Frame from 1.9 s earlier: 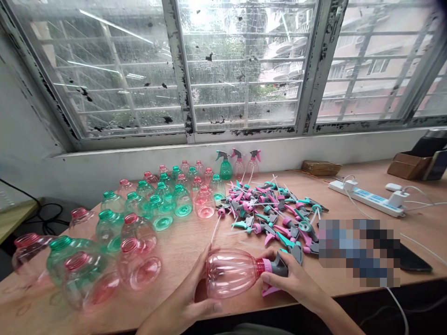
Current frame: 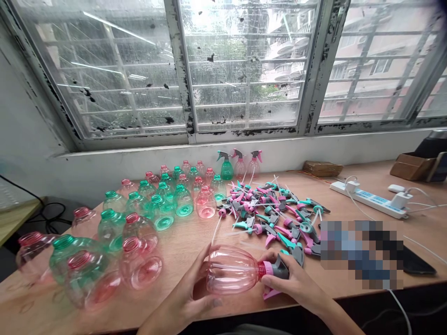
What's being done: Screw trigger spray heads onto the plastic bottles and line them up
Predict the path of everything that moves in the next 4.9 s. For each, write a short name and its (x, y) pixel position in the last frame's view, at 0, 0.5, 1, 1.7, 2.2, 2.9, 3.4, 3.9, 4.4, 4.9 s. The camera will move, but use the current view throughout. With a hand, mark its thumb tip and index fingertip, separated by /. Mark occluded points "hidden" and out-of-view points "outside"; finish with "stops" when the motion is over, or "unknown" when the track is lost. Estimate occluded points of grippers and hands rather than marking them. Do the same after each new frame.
right hand: (262, 276)/(261, 267) (263, 272)/(263, 264) (264, 274)/(265, 268) (264, 270)/(265, 264) (264, 272)/(264, 264) (264, 270)/(264, 262) stops

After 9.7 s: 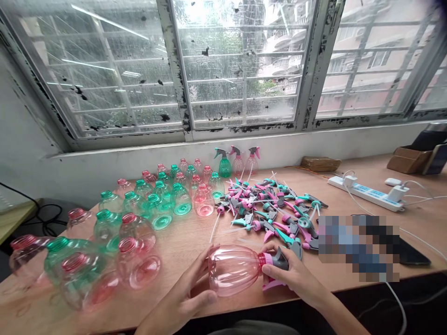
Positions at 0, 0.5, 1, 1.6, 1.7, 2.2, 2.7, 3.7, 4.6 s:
left hand: (214, 292)/(215, 246) (214, 292)/(211, 244) (218, 299)/(214, 245) (216, 298)/(210, 244) (216, 297)/(209, 245) (216, 300)/(211, 245) (216, 298)/(211, 245) (214, 290)/(211, 244) (219, 303)/(213, 245)
right hand: (261, 265)/(263, 256) (261, 266)/(262, 259) (261, 266)/(262, 260) (261, 267)/(263, 262) (261, 268)/(261, 262) (262, 269)/(262, 261) (261, 270)/(263, 262) (261, 269)/(263, 263) (261, 272)/(264, 267)

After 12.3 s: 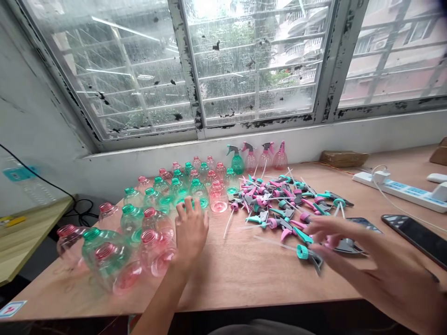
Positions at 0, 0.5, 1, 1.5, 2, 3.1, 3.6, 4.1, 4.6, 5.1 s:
green plastic bottle: (190, 214) (235, 266) (225, 251) (240, 252) (244, 255) (244, 256) (244, 254) (243, 259) (245, 256) (245, 254)
teal and grey spray head: (312, 255) (298, 259) (313, 253) (279, 253) (282, 262) hidden hidden hidden (288, 262) (289, 263)
left hand: (203, 211)/(200, 201) (246, 282)/(220, 237) (223, 263)/(220, 233) (224, 264)/(242, 232) (249, 281)/(242, 237) (232, 282)/(226, 233) (225, 246)/(233, 234) (243, 282)/(230, 233) (245, 278)/(224, 232) (245, 278)/(222, 231)
right hand: (314, 251)/(302, 230) (293, 269)/(284, 251) (309, 263)/(299, 245) (281, 264)/(271, 243) (275, 267)/(265, 248) unknown

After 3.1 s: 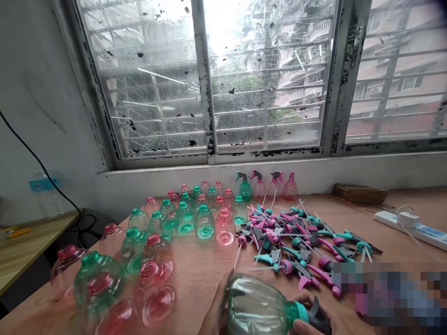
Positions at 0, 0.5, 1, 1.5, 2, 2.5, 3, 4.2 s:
left hand: outside/(235, 272) (234, 290)/(242, 274) outside/(239, 272) outside/(233, 271) outside/(231, 269) outside/(229, 269) outside/(233, 268) outside/(233, 270)

